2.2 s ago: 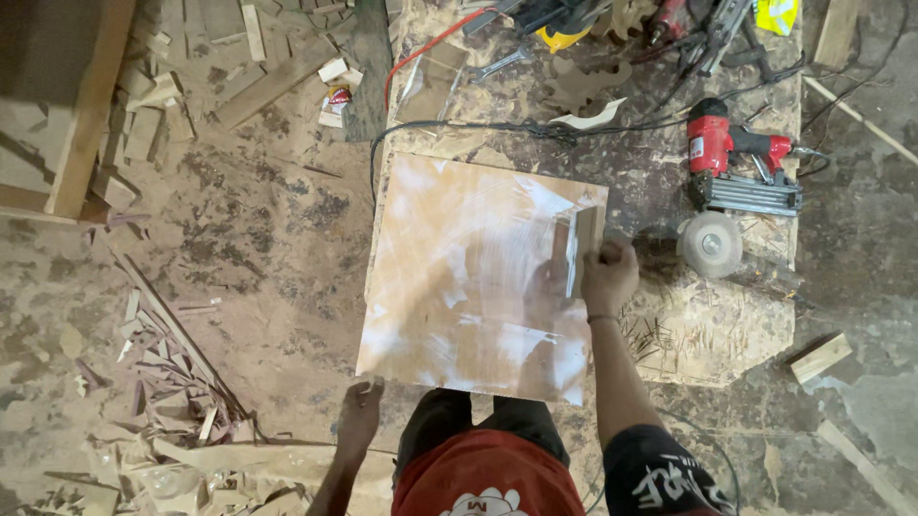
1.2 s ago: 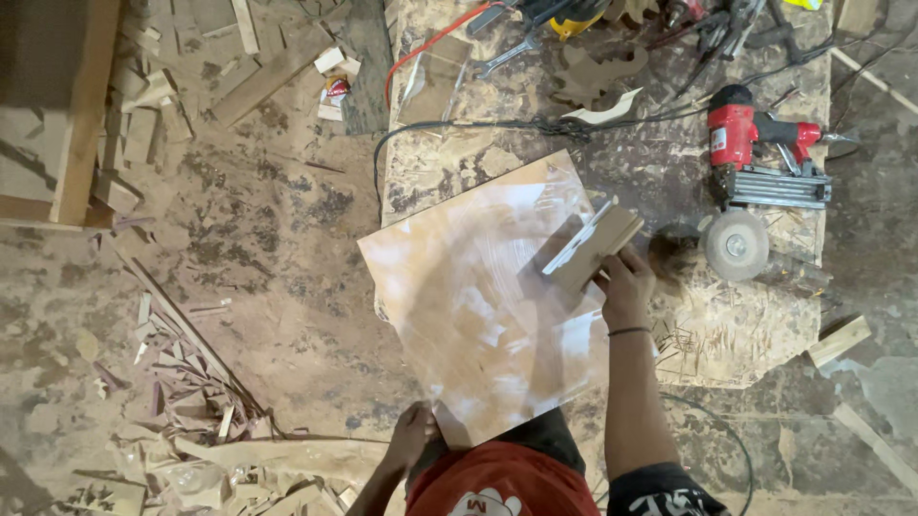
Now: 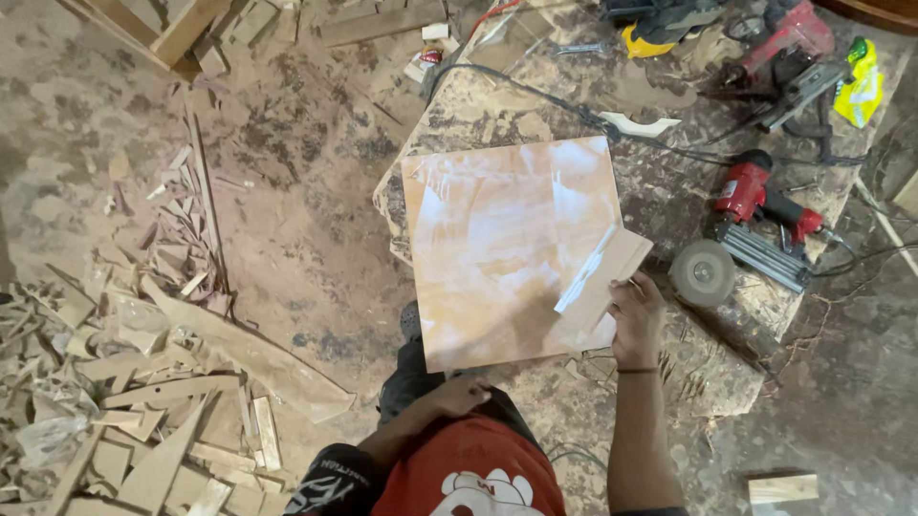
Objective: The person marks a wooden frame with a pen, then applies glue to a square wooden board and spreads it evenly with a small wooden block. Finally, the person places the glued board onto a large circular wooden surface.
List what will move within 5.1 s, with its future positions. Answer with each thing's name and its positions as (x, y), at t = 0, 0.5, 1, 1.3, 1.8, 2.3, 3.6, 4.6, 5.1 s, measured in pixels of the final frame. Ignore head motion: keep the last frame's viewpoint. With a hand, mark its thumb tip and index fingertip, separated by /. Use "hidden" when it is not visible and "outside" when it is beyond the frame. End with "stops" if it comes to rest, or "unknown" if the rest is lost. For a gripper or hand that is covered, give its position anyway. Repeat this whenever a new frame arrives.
small wooden spreader block: (605, 277) (513, 207) (444, 200) (374, 192) (370, 177) (458, 244) (408, 289) (428, 306) (444, 339)
left hand: (496, 391)/(499, 383) (424, 333)/(434, 305) (392, 342)/(405, 315) (329, 308)/(329, 290) (302, 307)/(297, 294) (293, 317)/(286, 307) (291, 392)/(283, 380) (292, 396)/(281, 385) (348, 364)/(350, 359)
right hand: (613, 283)/(620, 270) (512, 213)/(522, 192) (444, 201)/(451, 182) (380, 209)/(388, 183) (376, 189)/(385, 163) (461, 267)/(471, 250) (415, 300)/(420, 282) (427, 313)/(430, 297) (436, 351)/(439, 335)

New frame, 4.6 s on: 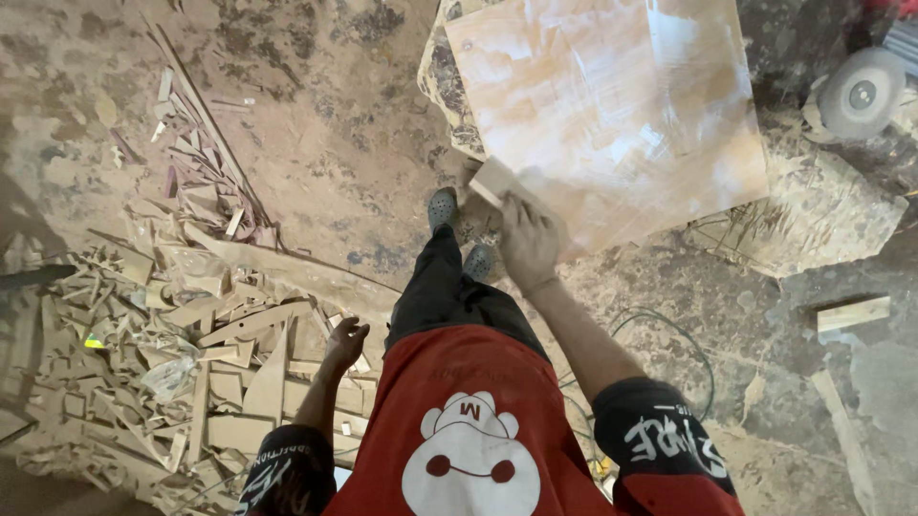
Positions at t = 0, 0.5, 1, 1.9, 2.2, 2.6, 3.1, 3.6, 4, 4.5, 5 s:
small wooden spreader block: (506, 195) (531, 229) (575, 192) (524, 242) (544, 189) (600, 173) (635, 178) (606, 228) (592, 289) (673, 187) (719, 184)
left hand: (377, 313)/(361, 303) (425, 273)/(422, 267) (483, 213)/(523, 224) (453, 210)/(509, 227) (460, 217)/(517, 230) (465, 220)/(510, 232) (476, 232)/(504, 237) (472, 233)/(495, 241) (477, 230)/(503, 238) (483, 226)/(507, 239) (488, 225)/(511, 235)
right hand: (506, 204)/(507, 185) (525, 243)/(525, 226) (567, 197)/(566, 178) (515, 267)/(516, 242) (528, 225)/(533, 204) (608, 182)/(607, 169) (615, 180)/(602, 180) (607, 259)/(599, 237) (606, 310)/(595, 293) (670, 202)/(671, 183) (702, 196)/(698, 185)

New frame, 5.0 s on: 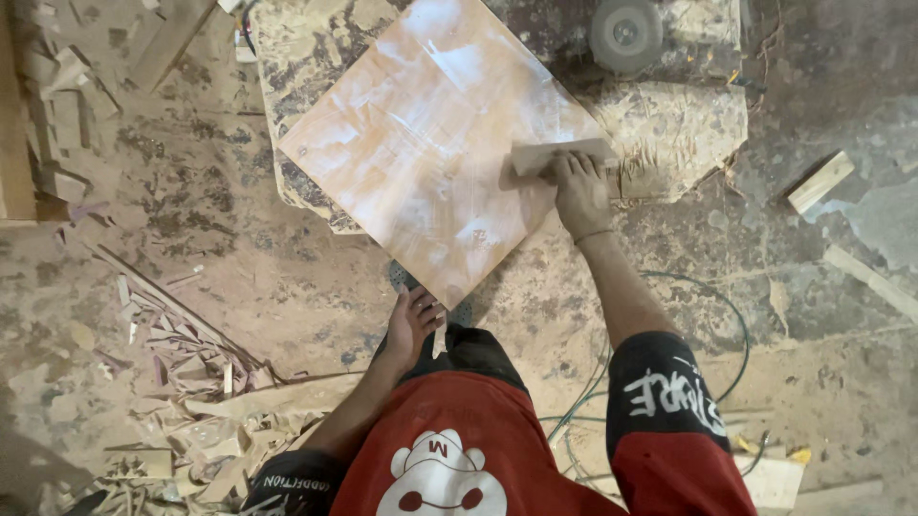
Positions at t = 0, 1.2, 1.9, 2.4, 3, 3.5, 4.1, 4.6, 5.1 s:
square wooden board: (445, 143) (428, 142) (413, 140) (402, 136) (508, 144) outside outside outside outside
small wooden spreader block: (562, 156) (561, 205) (561, 279) hidden hidden hidden hidden hidden hidden
left hand: (400, 282)/(432, 278) (385, 256)/(399, 252) (367, 249)/(386, 240) (334, 226)/(362, 228) (388, 344)/(408, 327) (729, 41)/(718, 41) outside outside outside
right hand: (556, 172)/(548, 164) (576, 223)/(575, 215) (572, 299)/(572, 285) (645, 397)/(656, 410) (763, 204)/(756, 185) outside outside outside outside

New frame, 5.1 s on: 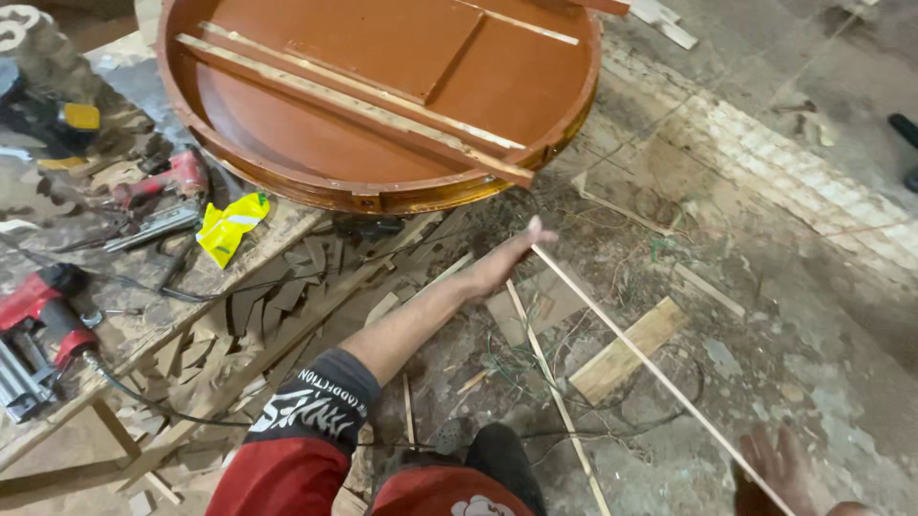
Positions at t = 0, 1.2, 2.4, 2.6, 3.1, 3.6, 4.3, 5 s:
square wooden board: (663, 380) (516, 110) (456, 74) (423, 59) (386, 52) (383, 67) stops
left hand: (534, 227)/(549, 227) (404, 81)/(386, 72) (397, 112)/(373, 117) (371, 99)/(347, 104) (349, 96)/(321, 101) (349, 111)/(323, 113) (348, 114)/(322, 119) (351, 99)/(323, 100)
right hand: (831, 434)/(792, 393) (607, 67)/(603, 51) (480, 23)/(471, 21) (445, 8)/(436, 9) outside (398, 23)/(391, 3) (400, 25)/(399, 10) (403, 24)/(405, 10)

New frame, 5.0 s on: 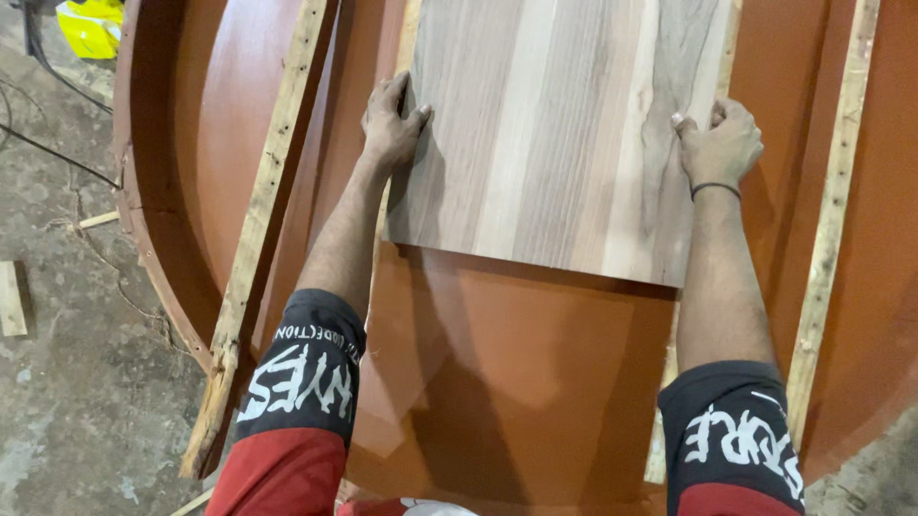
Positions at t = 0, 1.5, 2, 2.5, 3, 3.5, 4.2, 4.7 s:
square wooden board: (552, 115) (557, 121) (559, 108) (564, 109) (570, 110) (569, 109) (561, 125) (554, 143)
left hand: (434, 102)/(407, 59) (390, 231)/(399, 205) (386, 230)/(399, 210) (398, 239)/(402, 209) (398, 233)/(406, 195) (398, 226)/(409, 195) (425, 24)/outside outside
right hand: (675, 119)/(711, 109) (667, 280)/(677, 272) (680, 281)/(678, 267) (681, 277)/(682, 265) (682, 271)/(684, 258) (689, 267)/(688, 252) (742, 60)/(764, 41) (728, 3)/outside

